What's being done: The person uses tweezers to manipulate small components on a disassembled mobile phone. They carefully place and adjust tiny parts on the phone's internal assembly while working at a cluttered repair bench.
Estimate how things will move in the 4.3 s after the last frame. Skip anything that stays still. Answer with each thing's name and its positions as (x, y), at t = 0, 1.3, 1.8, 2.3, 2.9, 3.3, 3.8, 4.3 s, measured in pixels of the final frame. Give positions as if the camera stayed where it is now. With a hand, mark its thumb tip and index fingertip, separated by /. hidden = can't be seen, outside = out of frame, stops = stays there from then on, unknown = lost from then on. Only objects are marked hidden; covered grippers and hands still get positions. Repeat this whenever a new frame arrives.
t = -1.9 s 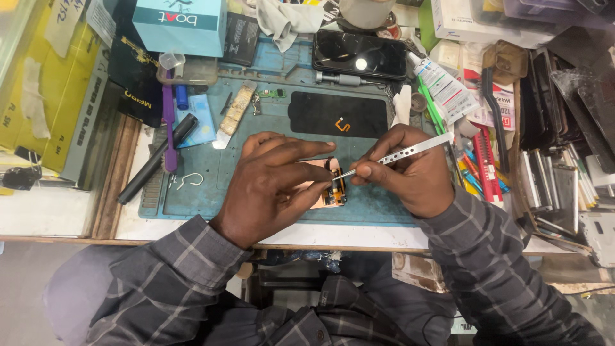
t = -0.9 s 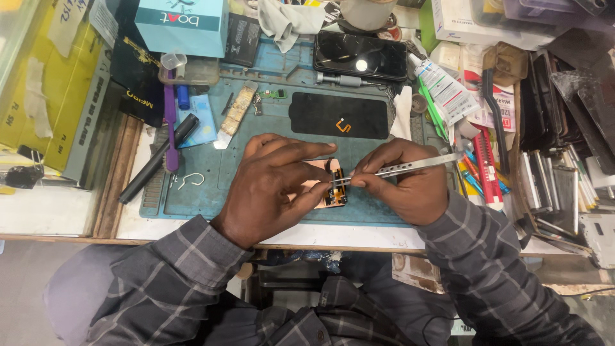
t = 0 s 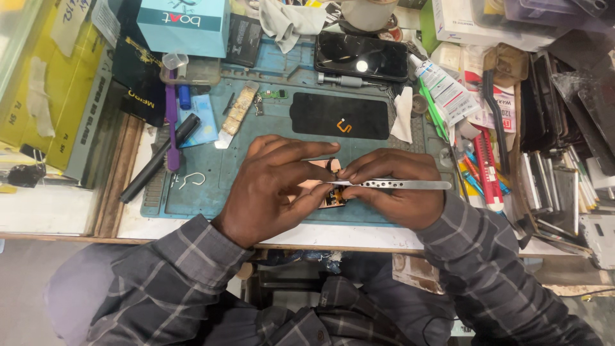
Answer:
left hand: (324, 192)/(328, 182) (323, 188)/(324, 178) (325, 188)/(327, 178) (324, 187)/(327, 177) (326, 188)/(331, 170) stops
right hand: (349, 197)/(356, 181) (363, 193)/(373, 180) (364, 192)/(372, 189) stops

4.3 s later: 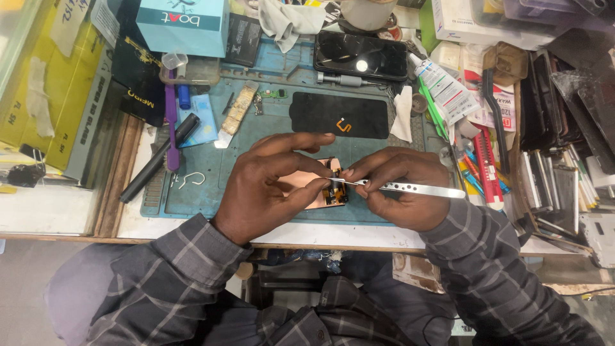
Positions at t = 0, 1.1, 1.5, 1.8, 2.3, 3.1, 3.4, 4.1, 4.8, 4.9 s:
metal tweezers: (399, 186) (389, 139) (385, 139) (387, 139) (387, 138) (386, 154) (384, 168) (387, 174) (390, 182) (390, 183)
copper-backed phone display panel: (302, 182) (303, 187) (304, 188) (304, 188) (305, 191) (292, 169) (286, 172) (290, 168) stops
left hand: (325, 188)/(327, 171) (324, 198)/(323, 170) (323, 202)/(325, 172) (322, 203)/(326, 171) (327, 217)/(327, 173) (315, 182)/(308, 166) (312, 176)/(309, 170) (312, 179)/(315, 173) (314, 182)/(318, 177) (313, 183)/(317, 178)
right hand: (362, 191)/(370, 187) (366, 147)/(367, 136) (367, 147)/(364, 136) (368, 147)/(365, 137) (366, 146)/(366, 136) (361, 166)/(362, 157) (360, 177)/(361, 174) (359, 183)/(363, 175) (358, 189)/(369, 177) (357, 189)/(368, 177)

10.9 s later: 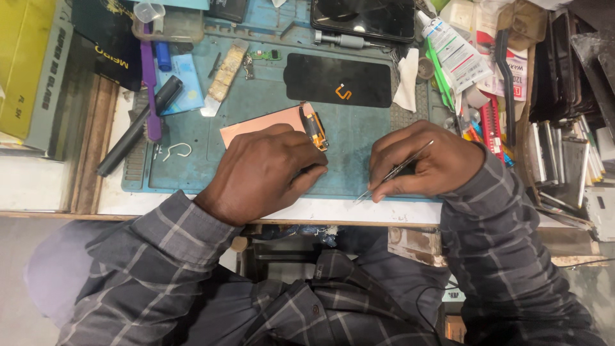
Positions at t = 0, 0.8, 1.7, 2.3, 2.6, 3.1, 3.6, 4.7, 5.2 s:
metal tweezers: (395, 171) (397, 174) (398, 176) (393, 180) (396, 178) (430, 147) (423, 147) (398, 140) (392, 144)
left hand: (319, 175)/(318, 166) (318, 176)/(315, 167) (319, 175)/(314, 168) (318, 176)/(315, 166) (319, 175)/(315, 168) (342, 231)/(332, 215) (339, 237)/(330, 232) outside outside
right hand: (381, 200)/(378, 190) (382, 204)/(379, 194) (380, 201)/(375, 196) (377, 208)/(373, 201) (379, 208)/(376, 198) (401, 174)/(405, 161) (393, 174)/(397, 161) (367, 158)/(370, 147) (365, 161)/(366, 151)

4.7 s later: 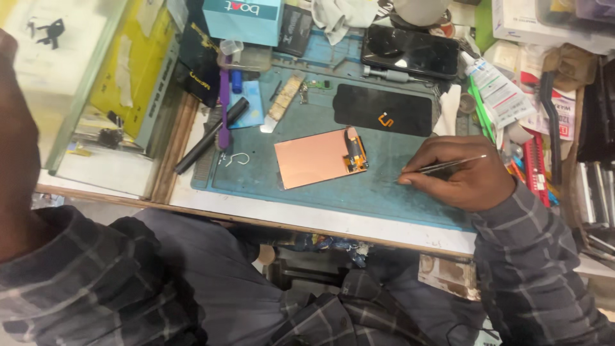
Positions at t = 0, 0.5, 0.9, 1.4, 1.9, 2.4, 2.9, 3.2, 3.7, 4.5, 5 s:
metal tweezers: (437, 168) (432, 171) (449, 163) (459, 155) (419, 145) (426, 166) (435, 137) (413, 172) (399, 171) stops
left hand: (22, 80)/(33, 58) (26, 64)/(25, 48) unknown
right hand: (407, 182)/(410, 173) (404, 185)/(406, 176) (417, 172)/(421, 163) (434, 152)/(439, 143) (418, 145)/(417, 127) (406, 166)/(406, 158) (424, 160)/(413, 148) (398, 172)/(392, 145) (393, 177)/(380, 156) (394, 175)/(384, 157) (394, 177)/(385, 158)

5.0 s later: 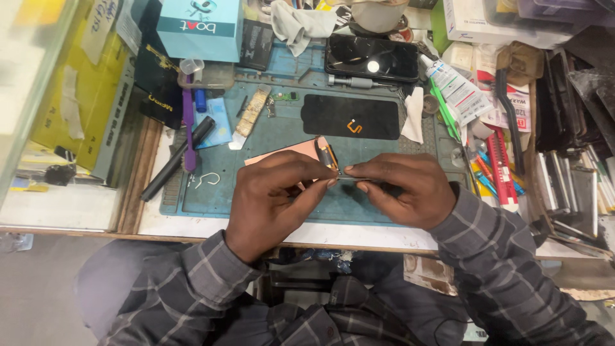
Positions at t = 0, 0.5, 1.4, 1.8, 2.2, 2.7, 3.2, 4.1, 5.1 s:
metal tweezers: (370, 181) (375, 181) (374, 180) (382, 176) (371, 177) (356, 182) (355, 180) (362, 183) (370, 173)
left hand: (325, 182)/(331, 171) (21, 123)/(11, 99) outside (204, 210)/(244, 110) (224, 180)/(291, 108) (229, 218)/(308, 118) (235, 229)/(311, 117) (232, 229)/(312, 120) (224, 226)/(306, 116)
right hand: (363, 186)/(352, 169) (365, 184)/(355, 165) (364, 186)/(354, 165) (367, 181)/(362, 160) (361, 183)/(354, 161) (357, 190)/(344, 170) (357, 189)/(345, 172) (356, 191)/(350, 174) (359, 181)/(363, 166)

